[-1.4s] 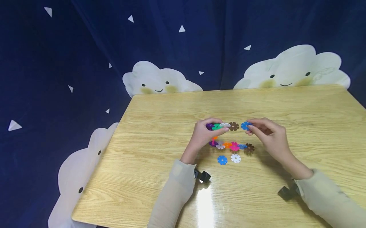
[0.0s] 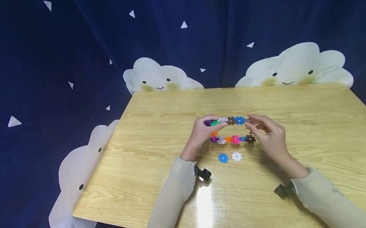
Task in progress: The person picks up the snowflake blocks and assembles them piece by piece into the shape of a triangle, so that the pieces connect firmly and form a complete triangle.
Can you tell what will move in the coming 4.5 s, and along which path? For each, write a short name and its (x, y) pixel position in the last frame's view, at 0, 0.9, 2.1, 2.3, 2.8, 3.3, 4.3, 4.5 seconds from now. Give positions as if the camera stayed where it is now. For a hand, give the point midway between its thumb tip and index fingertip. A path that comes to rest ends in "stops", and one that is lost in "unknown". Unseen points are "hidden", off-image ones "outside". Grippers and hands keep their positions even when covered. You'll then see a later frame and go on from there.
white snowflake block: (237, 156) (237, 157) (240, 152) (243, 144) (254, 125) stops
right hand: (248, 121) (237, 157) (239, 152) (243, 142) (256, 122) stops

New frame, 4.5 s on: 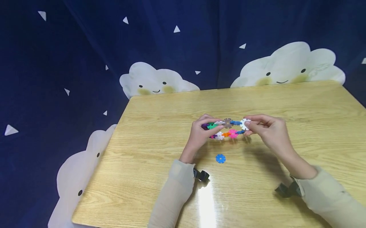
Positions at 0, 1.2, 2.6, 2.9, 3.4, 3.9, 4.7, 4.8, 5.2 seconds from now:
multicolored snowflake block chain: (218, 131) (218, 129) (217, 132) (221, 131) (222, 131) (224, 132) (221, 136) (222, 137) (222, 140)
blue snowflake block: (235, 123) (232, 115) (211, 101) (210, 100) (216, 104) (217, 106) (218, 109) (221, 111) (225, 113)
white snowflake block: (245, 124) (240, 115) (215, 95) (213, 93) (220, 98) (221, 100) (223, 103) (227, 104) (232, 108)
blue snowflake block: (220, 158) (220, 158) (229, 153) (236, 142) (237, 136) (239, 134) (246, 116) (245, 107) (242, 101)
left hand: (223, 124) (219, 119) (204, 108) (206, 109) (209, 118) (214, 112) (216, 115) (219, 116) (222, 118)
right hand: (246, 120) (247, 112) (228, 151) (235, 139) (238, 134) (240, 131) (246, 114) (248, 105) (245, 99)

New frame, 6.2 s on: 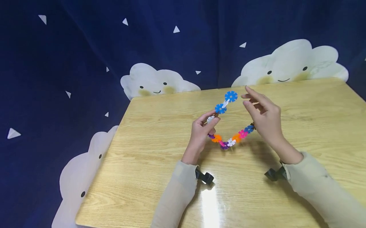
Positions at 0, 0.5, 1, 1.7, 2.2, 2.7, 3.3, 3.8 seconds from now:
multicolored snowflake block chain: (222, 137) (220, 130) (225, 131) (228, 136) (230, 141) (229, 143) (228, 147) (225, 149)
blue snowflake block: (221, 109) (206, 102) (208, 104) (215, 114) (218, 120) (219, 123) (215, 126) (212, 128)
white snowflake block: (226, 103) (208, 95) (210, 97) (217, 107) (220, 114) (221, 117) (219, 121) (216, 122)
blue snowflake block: (231, 96) (211, 87) (211, 90) (218, 100) (221, 107) (224, 110) (221, 115) (220, 117)
left hand: (219, 115) (206, 109) (211, 112) (216, 111) (221, 114) (223, 116) (221, 117) (218, 119)
right hand: (246, 96) (256, 108) (250, 108) (242, 111) (236, 113) (233, 116) (229, 120) (227, 123)

